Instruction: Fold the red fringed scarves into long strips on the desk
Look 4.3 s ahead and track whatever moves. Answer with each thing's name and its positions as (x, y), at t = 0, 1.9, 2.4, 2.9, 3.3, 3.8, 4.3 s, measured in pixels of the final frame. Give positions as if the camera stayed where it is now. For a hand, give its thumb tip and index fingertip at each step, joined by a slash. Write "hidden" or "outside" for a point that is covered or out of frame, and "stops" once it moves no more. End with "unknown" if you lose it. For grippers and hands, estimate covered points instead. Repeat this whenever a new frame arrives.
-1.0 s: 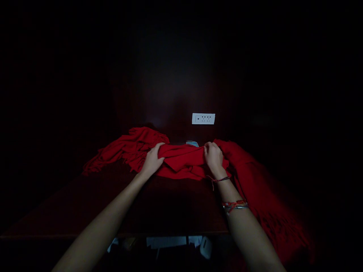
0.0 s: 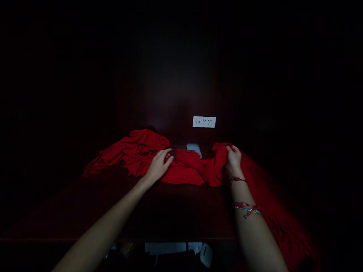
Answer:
red fringed scarf: (192, 168) (187, 152) (198, 145) (183, 155) (192, 151) (227, 153) (222, 141)
left hand: (170, 157)/(170, 149) (150, 131)/(152, 119) unknown

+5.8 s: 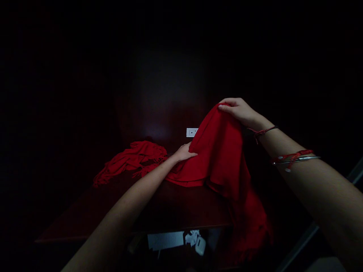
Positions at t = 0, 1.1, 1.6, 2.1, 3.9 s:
red fringed scarf: (211, 155) (166, 173) (160, 175) (149, 189) (139, 166)
left hand: (199, 154)/(197, 144) (109, 115)/(99, 123) (135, 120)/(141, 117) (168, 173)/(169, 167) (135, 94)/(137, 99)
right hand: (219, 107)/(217, 109) (208, 147)/(208, 149) (178, 157)/(175, 150) (176, 188)/(175, 188) unknown

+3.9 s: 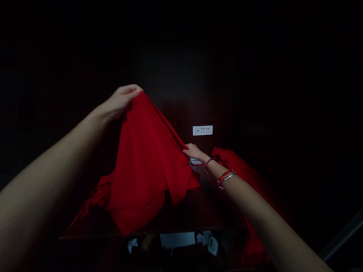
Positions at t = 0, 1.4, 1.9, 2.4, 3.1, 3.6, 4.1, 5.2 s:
red fringed scarf: (149, 166) (146, 181) (172, 168) (171, 167) (166, 151) (168, 154) (172, 165) (166, 166)
left hand: (141, 93)/(143, 97) (168, 124)/(165, 126) (188, 124)/(188, 123) (180, 123)/(180, 118) (163, 124)/(165, 123) (157, 136)/(151, 137) (142, 149)/(141, 149) (143, 138)/(140, 140)

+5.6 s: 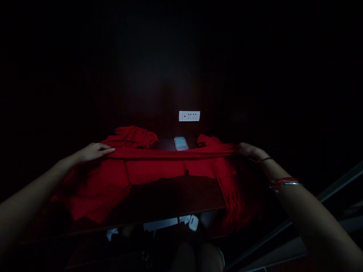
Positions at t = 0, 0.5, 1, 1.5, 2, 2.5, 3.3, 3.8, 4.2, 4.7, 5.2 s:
red fringed scarf: (139, 168) (141, 170) (137, 171) (145, 149) (146, 161) (142, 153) (142, 149) (135, 153) (139, 152) (156, 161) (140, 167)
left hand: (118, 150)/(114, 153) (149, 151)/(146, 153) (167, 156)/(167, 156) (140, 127)/(140, 131) (129, 131)/(129, 134) (134, 128)/(134, 131) (120, 122)/(123, 121) (120, 124)/(121, 128) (124, 126)/(124, 130) (162, 143)/(159, 147) (176, 162)/(171, 154)

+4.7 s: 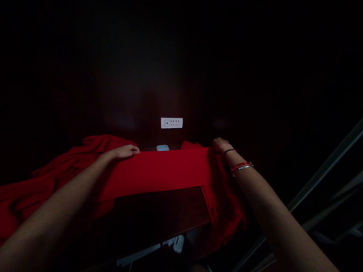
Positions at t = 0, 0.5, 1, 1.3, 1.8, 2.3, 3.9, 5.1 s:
red fringed scarf: (130, 175) (110, 185) (99, 189) (99, 189) (99, 189) (99, 189) (119, 182) (113, 185)
left hand: (140, 153)/(137, 157) (157, 173)/(152, 164) (152, 178)/(148, 169) unknown
right hand: (215, 149)/(214, 149) (190, 152)/(189, 149) (161, 175)/(163, 168) (154, 179)/(156, 171) (156, 179)/(157, 171) (149, 182)/(150, 172) unknown

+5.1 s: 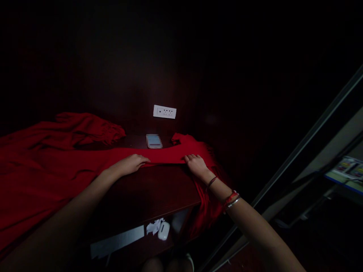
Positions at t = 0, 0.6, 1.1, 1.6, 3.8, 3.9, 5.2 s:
red fringed scarf: (96, 165) (100, 163) (96, 162) hidden (94, 163) (95, 165) (44, 180)
left hand: (145, 163)/(151, 163) (145, 163)/(149, 162) (145, 164)/(147, 164) (148, 165)/(149, 158) (166, 172)/(171, 171) (175, 171)/(177, 170) (148, 153)/(118, 126)
right hand: (188, 162)/(186, 160) (210, 157)/(208, 157) (211, 154)/(209, 156) unknown

